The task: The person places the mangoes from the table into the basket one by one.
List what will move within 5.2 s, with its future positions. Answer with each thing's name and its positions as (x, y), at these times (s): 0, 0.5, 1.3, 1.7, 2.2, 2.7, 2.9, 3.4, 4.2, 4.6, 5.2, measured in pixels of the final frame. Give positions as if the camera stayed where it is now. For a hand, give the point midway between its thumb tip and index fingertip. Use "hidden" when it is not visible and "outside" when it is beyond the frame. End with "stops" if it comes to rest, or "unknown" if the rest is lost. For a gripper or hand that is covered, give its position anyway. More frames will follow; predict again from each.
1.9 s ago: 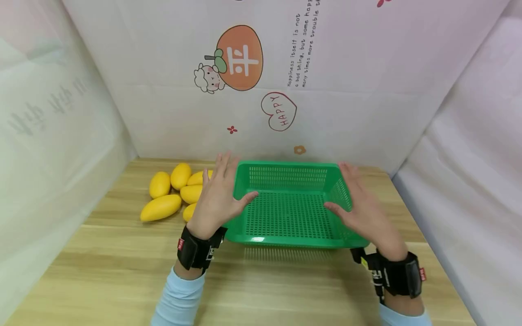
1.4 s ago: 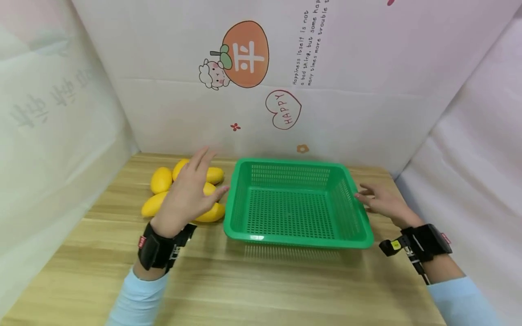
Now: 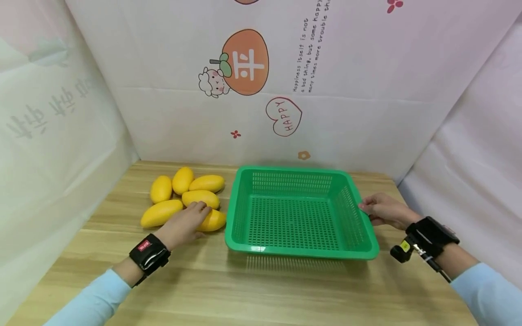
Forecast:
yellow mango: (206, 220) (204, 218) (200, 224) (196, 211) (200, 207) (205, 205) (211, 207) (222, 204) (249, 208) (258, 217) (263, 230)
left hand: (213, 223) (211, 221) (202, 223) (192, 199) (201, 196) (208, 196) (212, 196) (227, 190) (260, 197) (272, 211) (276, 227)

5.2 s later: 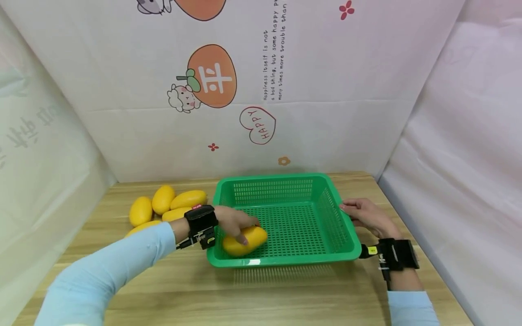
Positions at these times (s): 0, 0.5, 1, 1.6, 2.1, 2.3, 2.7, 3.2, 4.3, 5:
yellow mango: (179, 215) (179, 215) (179, 215) (179, 215) (179, 215) (179, 215) (179, 215) (179, 215) (185, 220) (185, 225)
left hand: (260, 236) (263, 247) (264, 247) (264, 240) (250, 200) (240, 194) (213, 192) (195, 201) (193, 217) (197, 224)

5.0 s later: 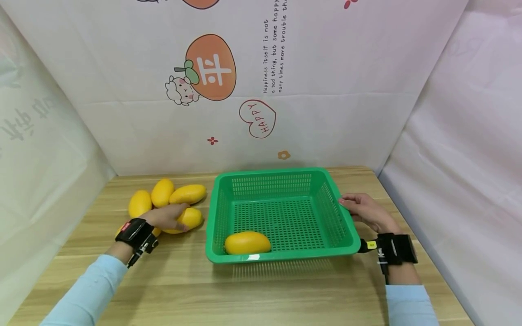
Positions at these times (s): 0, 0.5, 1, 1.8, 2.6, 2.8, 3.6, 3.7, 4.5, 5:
yellow mango: (183, 220) (178, 217) (179, 207) (197, 195) (222, 197) (227, 198) (246, 206) (248, 207) (252, 217) (250, 220)
left hand: (196, 219) (192, 211) (190, 202) (209, 194) (233, 197) (238, 197) (257, 206) (259, 208) (261, 218) (261, 219)

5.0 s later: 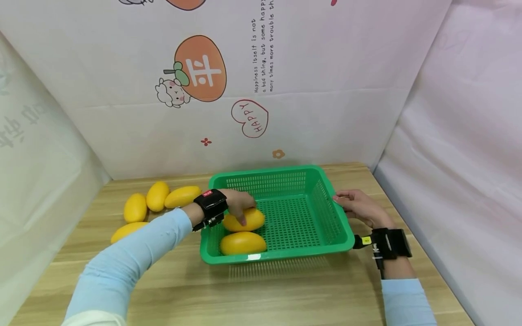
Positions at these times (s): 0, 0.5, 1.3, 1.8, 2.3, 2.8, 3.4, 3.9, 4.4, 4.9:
yellow mango: (130, 232) (130, 232) (130, 232) (130, 232) (130, 232) (130, 232) (130, 232) (130, 232) (121, 238) (122, 243)
left hand: (255, 219) (257, 218) (258, 215) (255, 218) (254, 202) (207, 187) (174, 204) (150, 220) (143, 228) (146, 231)

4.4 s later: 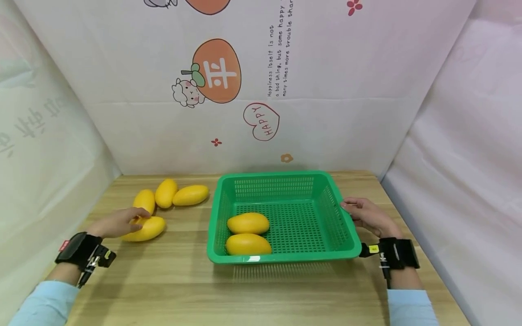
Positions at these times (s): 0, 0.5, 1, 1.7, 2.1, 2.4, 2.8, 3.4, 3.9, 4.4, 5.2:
yellow mango: (143, 229) (144, 234) (145, 237) (151, 235) (158, 228) (163, 224) (169, 220) (171, 218) (186, 203) (205, 197) (235, 190)
left hand: (153, 223) (155, 226) (156, 230) (163, 228) (167, 221) (172, 217) (177, 213) (178, 211) (192, 197) (213, 192) (242, 186)

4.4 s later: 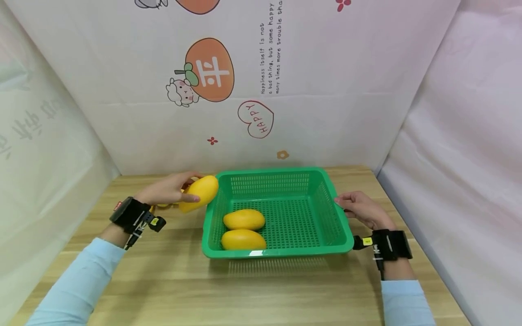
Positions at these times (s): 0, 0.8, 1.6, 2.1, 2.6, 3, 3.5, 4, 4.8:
yellow mango: (198, 194) (228, 187) (239, 192) (243, 195) stops
left hand: (208, 190) (237, 183) (250, 188) (256, 192) (256, 192) (258, 197) (256, 196) (253, 183) (222, 171)

